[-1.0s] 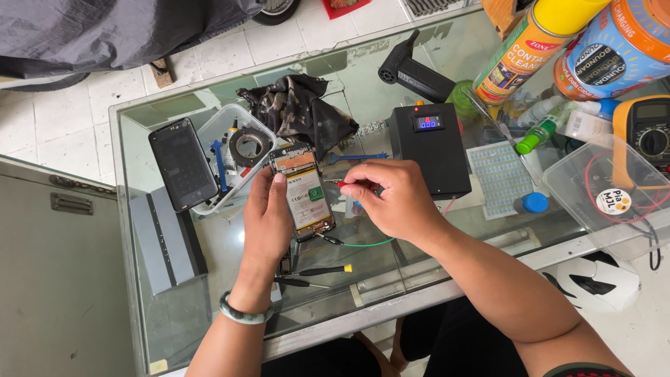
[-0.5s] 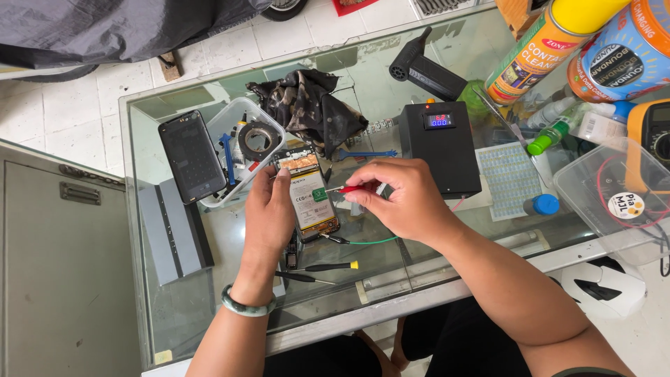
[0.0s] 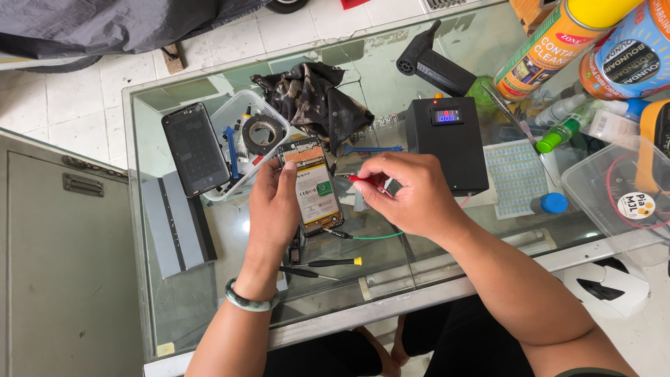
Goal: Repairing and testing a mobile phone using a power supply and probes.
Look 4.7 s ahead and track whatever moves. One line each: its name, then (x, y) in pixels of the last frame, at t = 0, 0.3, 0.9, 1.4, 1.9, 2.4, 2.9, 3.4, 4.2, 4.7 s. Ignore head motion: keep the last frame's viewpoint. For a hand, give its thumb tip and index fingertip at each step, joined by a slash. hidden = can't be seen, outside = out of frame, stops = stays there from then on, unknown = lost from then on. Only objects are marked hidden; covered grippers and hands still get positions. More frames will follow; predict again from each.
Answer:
dark camouflage cloth: (314, 102) (314, 102) (314, 102) (328, 115) (333, 124) stops
left hand: (288, 168)/(291, 164) (278, 167)/(277, 162) (264, 156)/(265, 158) (266, 161)/(271, 162) (268, 160)/(279, 164) (269, 160)/(285, 169) (270, 160)/(287, 172) (269, 161)/(286, 173) (269, 161)/(286, 170) (271, 159)/(277, 162)
right hand: (359, 180)/(359, 178) (362, 175)/(358, 175) (344, 139)/(331, 129) (378, 147)/(376, 149) (368, 186)/(366, 180) (364, 186)/(362, 181) (362, 185)/(362, 182) (363, 191)/(358, 168) (361, 181)/(359, 175) (359, 179)/(357, 175)

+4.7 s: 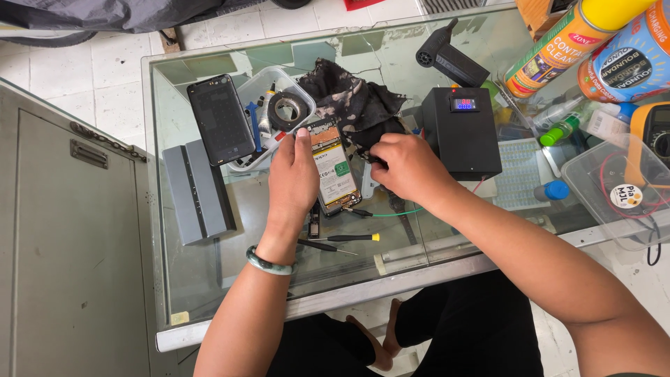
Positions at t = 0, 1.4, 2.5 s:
opened phone with exposed battery: (331, 167) (322, 136) (334, 130)
black clip with green wire: (360, 213) (375, 176) (379, 171)
left hand: (302, 132)/(300, 139) (283, 141)/(291, 126) (294, 139)/(302, 153)
right hand: (376, 162)/(375, 159) (386, 159)/(385, 160) (390, 154)/(395, 161)

